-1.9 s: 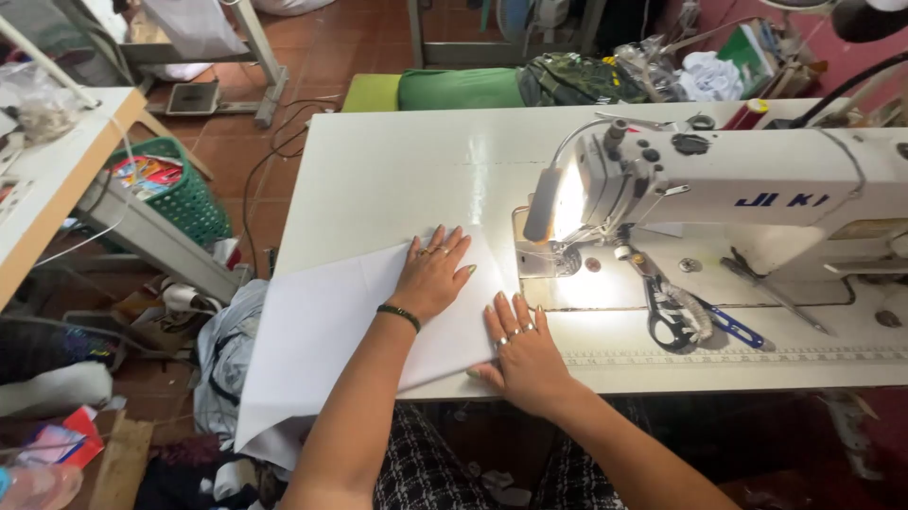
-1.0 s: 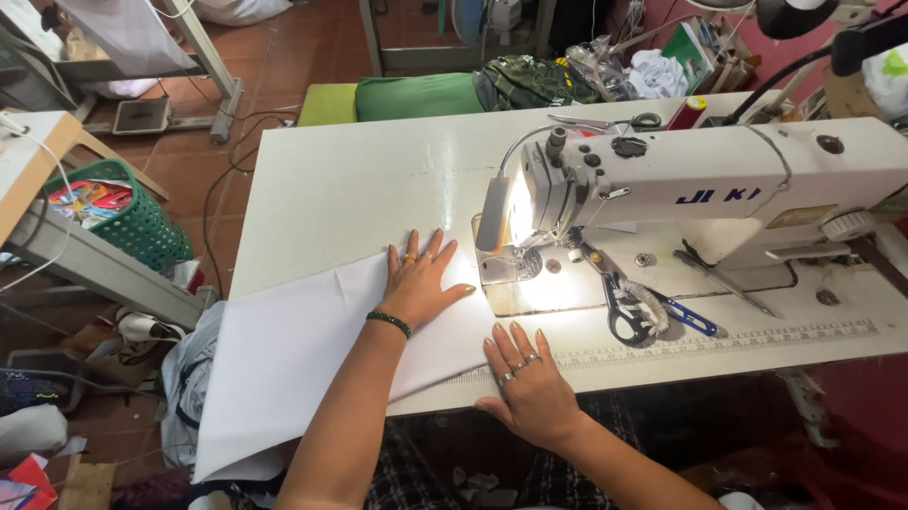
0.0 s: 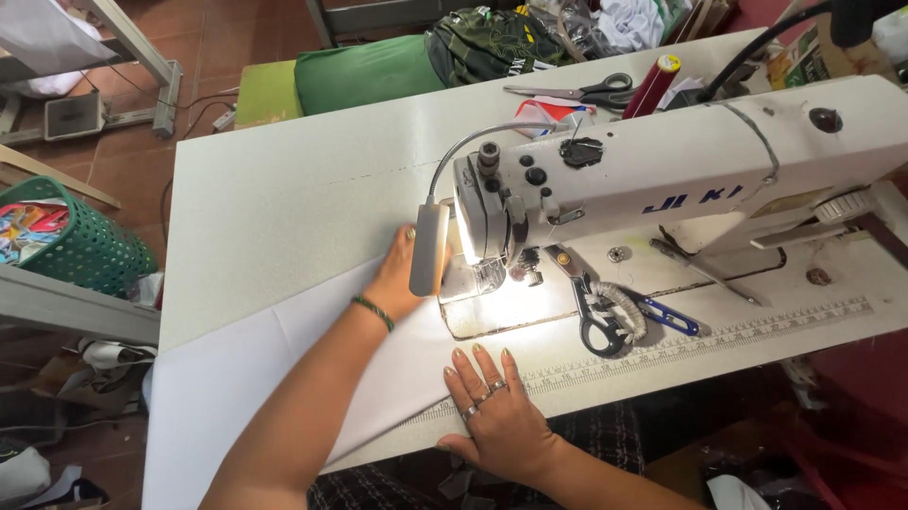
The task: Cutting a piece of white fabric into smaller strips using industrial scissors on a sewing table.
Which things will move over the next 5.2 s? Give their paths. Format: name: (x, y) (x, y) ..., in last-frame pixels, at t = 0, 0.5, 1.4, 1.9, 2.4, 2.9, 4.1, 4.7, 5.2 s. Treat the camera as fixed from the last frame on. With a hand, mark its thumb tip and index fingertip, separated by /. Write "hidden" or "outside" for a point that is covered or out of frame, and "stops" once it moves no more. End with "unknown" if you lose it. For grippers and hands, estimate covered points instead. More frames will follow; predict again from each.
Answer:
large folded white fabric: (284, 385) (325, 361) (295, 390) (299, 396) (298, 401) (301, 403) (293, 404) (286, 404) (279, 406)
large black tailor's scissors: (596, 303) (596, 303) (584, 297) (586, 275) (615, 457) (507, 480) (478, 440) (431, 408) (411, 379)
left hand: (424, 262)/(440, 270) (314, 329)/(276, 296) (270, 394)/(206, 372) (267, 393)/(196, 375) (265, 415)/(194, 398) (278, 417)/(204, 403) stops
right hand: (436, 443)/(448, 372) (436, 445)/(448, 376) (606, 307)/(611, 281) (615, 304)/(600, 266) outside/(643, 464) outside/(525, 497) (480, 490)/(487, 474) (428, 432)/(449, 447) (403, 394)/(424, 417)

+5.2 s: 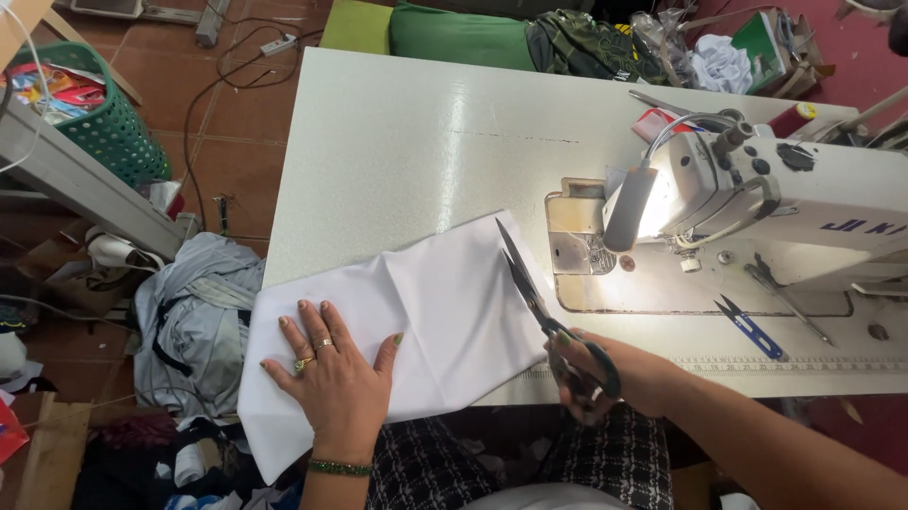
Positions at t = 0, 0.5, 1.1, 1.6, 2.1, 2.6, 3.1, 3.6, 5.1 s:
large black tailor's scissors: (553, 329) (545, 307) (594, 286) (662, 380) (674, 453) (582, 411) (576, 395) (565, 381) (523, 306)
white fabric strip: hidden hidden (553, 277) (574, 252) (582, 244) stops
left hand: (394, 336)/(320, 304) (392, 337)/(319, 304) (387, 317)/(315, 291) (385, 318)/(385, 275) (446, 337)/(394, 283) (455, 342)/(405, 284) (462, 345)/(405, 283) (464, 348)/(404, 284) (459, 345)/(397, 283)
right hand: (557, 338)/(548, 369) (533, 318)/(560, 353) (593, 300)/(597, 326) (682, 415)/(667, 412) outside/(682, 492) (602, 485)/(581, 416) (592, 440)/(569, 417) (569, 411)/(579, 426) (506, 318)/(535, 339)

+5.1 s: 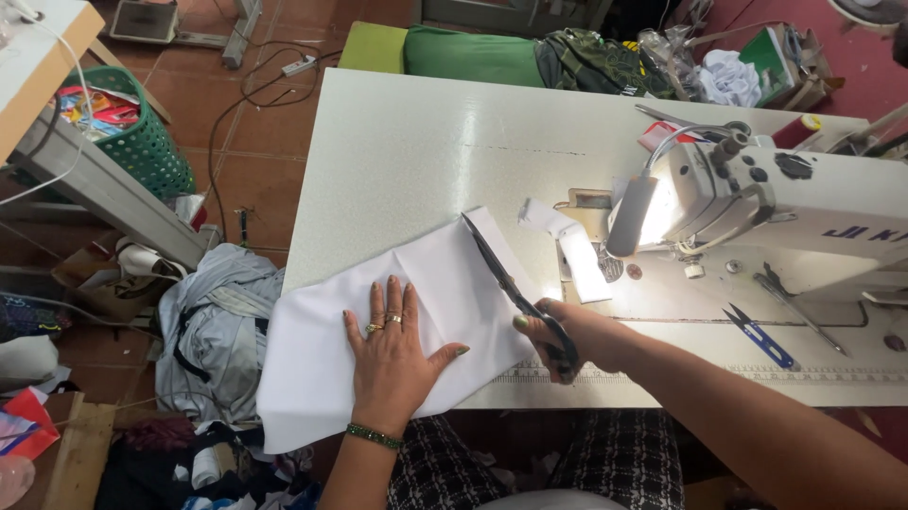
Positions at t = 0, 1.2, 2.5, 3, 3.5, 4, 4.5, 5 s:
large black tailor's scissors: (528, 307) (665, 409) (573, 417) (567, 395) (549, 364) (535, 332) (520, 309) (514, 296)
left hand: (466, 345)/(407, 285) (500, 322)/(446, 263) (454, 332)/(385, 278) stops
right hand: (511, 318)/(540, 340) (697, 443)/(657, 434) (575, 485)/(574, 422) (572, 429)/(565, 407) (552, 391)/(564, 420) (530, 345)/(530, 364) (510, 318)/(517, 348) (507, 310)/(519, 336)

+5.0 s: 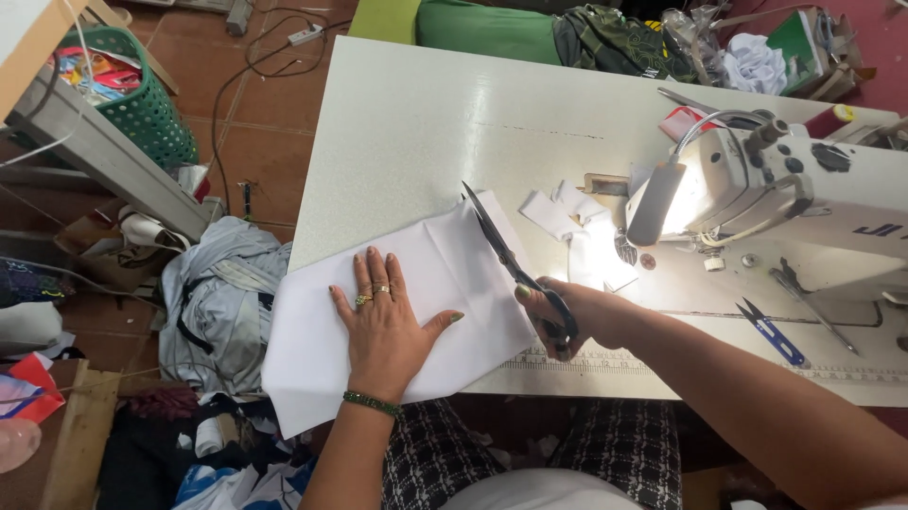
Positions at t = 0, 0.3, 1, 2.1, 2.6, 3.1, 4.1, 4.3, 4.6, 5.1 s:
large black tailor's scissors: (522, 279) (528, 274) (659, 388) (618, 398) (657, 398) (653, 400) (654, 394) (665, 383) (655, 390) (654, 388)
white fabric strip: hidden hidden (521, 272) (528, 262) (545, 260) stops
left hand: (461, 312)/(389, 258) (457, 314)/(390, 257) (451, 303)/(397, 237) stops
right hand: (516, 293)/(525, 319) (516, 303)/(529, 302) (689, 410)/(638, 399) (641, 422)/(607, 421) (694, 426)/(635, 417) (691, 423)/(633, 415) (693, 417)/(630, 410) (700, 401)/(635, 392) (695, 407)/(631, 403) (696, 411)/(631, 401)

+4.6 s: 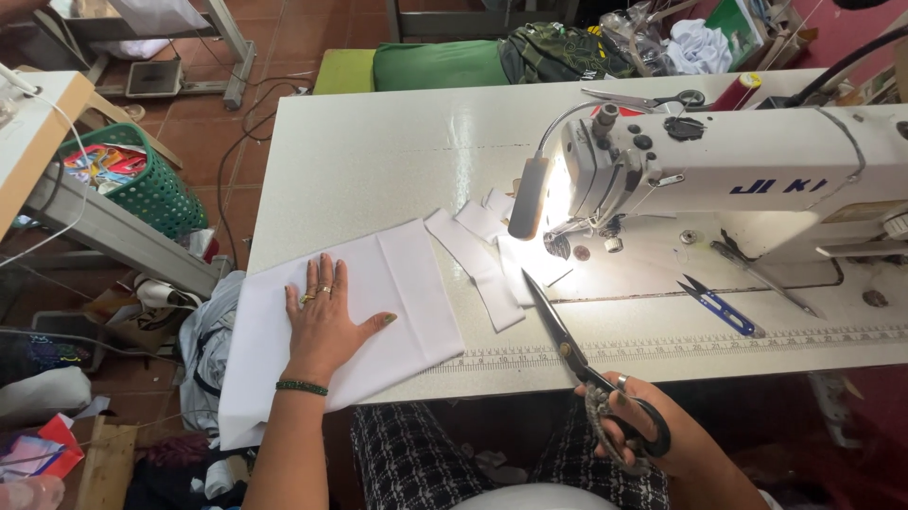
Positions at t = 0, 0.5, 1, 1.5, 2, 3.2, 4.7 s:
large black tailor's scissors: (586, 373) (586, 371) (583, 378) (569, 385) (585, 425) (531, 408) (470, 342)
white fabric strip: (481, 264) (481, 264) (481, 264) (481, 263) (501, 259) stops
right hand: (614, 382)/(573, 390) (616, 387)/(574, 389) (608, 388)/(571, 396) (594, 396)/(558, 409) (621, 476)/(594, 455) (530, 460)/(544, 443) (461, 369)/(478, 370)

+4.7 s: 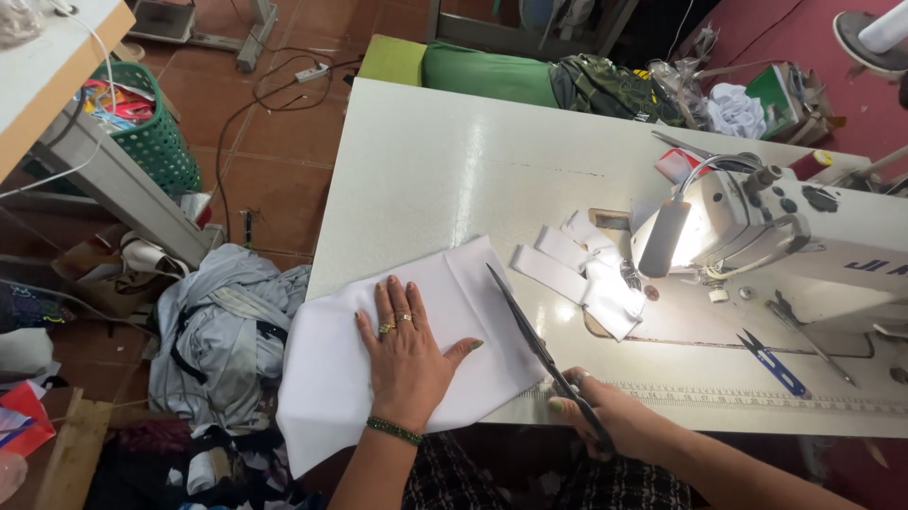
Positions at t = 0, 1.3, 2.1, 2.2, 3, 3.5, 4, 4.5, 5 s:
large folded white fabric: (409, 347) (407, 350) (384, 343) (387, 336) (415, 340) (417, 331) (431, 344) (429, 343) (422, 344)
large black tailor's scissors: (556, 373) (534, 325) (636, 395) (660, 487) (642, 380) (678, 481) (602, 452) (598, 458) (581, 412)
thin white fabric offcut: hidden hidden (537, 349) (552, 447) hidden hidden hidden hidden hidden
left hand: (476, 340)/(407, 282) (480, 342)/(409, 288) (431, 331)/(363, 276) (436, 323)/(371, 269) (469, 335)/(413, 273) (476, 322)/(414, 268) (487, 331)/(433, 285) (489, 334)/(433, 286) (494, 338)/(432, 286)
right hand: (550, 401)/(558, 402) (523, 338)/(532, 359) (643, 420)/(630, 412) (693, 479)/(695, 507) (661, 406)/(641, 410) outside outside/(596, 465) (609, 509)/(599, 464) (585, 455)/(573, 433)

